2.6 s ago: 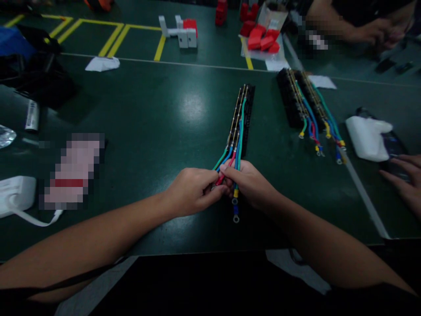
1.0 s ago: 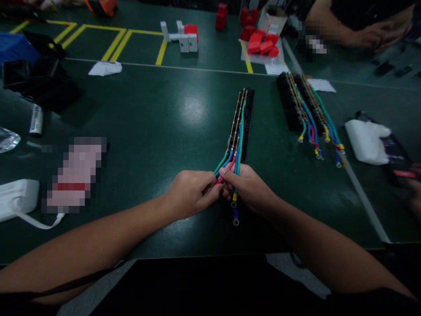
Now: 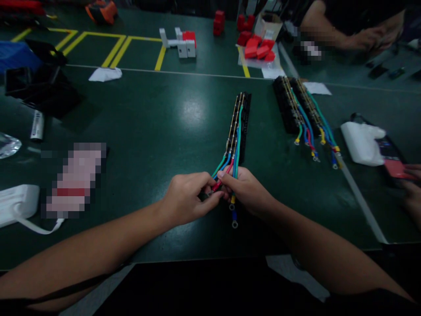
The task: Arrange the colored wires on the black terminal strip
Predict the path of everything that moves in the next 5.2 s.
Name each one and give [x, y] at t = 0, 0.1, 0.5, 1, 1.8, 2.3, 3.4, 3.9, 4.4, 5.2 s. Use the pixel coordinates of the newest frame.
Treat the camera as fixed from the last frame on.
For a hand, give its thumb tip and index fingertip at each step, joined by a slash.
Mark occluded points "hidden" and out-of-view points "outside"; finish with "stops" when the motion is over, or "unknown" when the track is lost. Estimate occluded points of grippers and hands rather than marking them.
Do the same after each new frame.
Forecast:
left hand: [220, 193]/[213, 191] [219, 192]/[213, 192] [217, 189]/[212, 192] [218, 188]/[212, 192] [216, 187]/[211, 191] [218, 187]/[212, 191] [210, 173]/[204, 175] [208, 170]/[204, 169] [225, 208]/[213, 193] [217, 190]/[208, 193]
right hand: [216, 173]/[219, 186] [216, 172]/[219, 186] [216, 173]/[219, 186] [216, 174]/[218, 188] [219, 166]/[221, 184] [222, 164]/[222, 184] [216, 180]/[214, 183] [213, 182]/[217, 184] [219, 170]/[222, 176] [222, 167]/[227, 173]

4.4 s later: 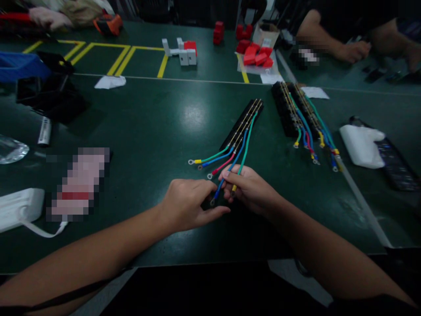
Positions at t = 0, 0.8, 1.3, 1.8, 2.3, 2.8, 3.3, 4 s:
left hand: [226, 211]/[214, 196] [218, 193]/[208, 196] [221, 196]/[213, 195] [217, 194]/[213, 194] stops

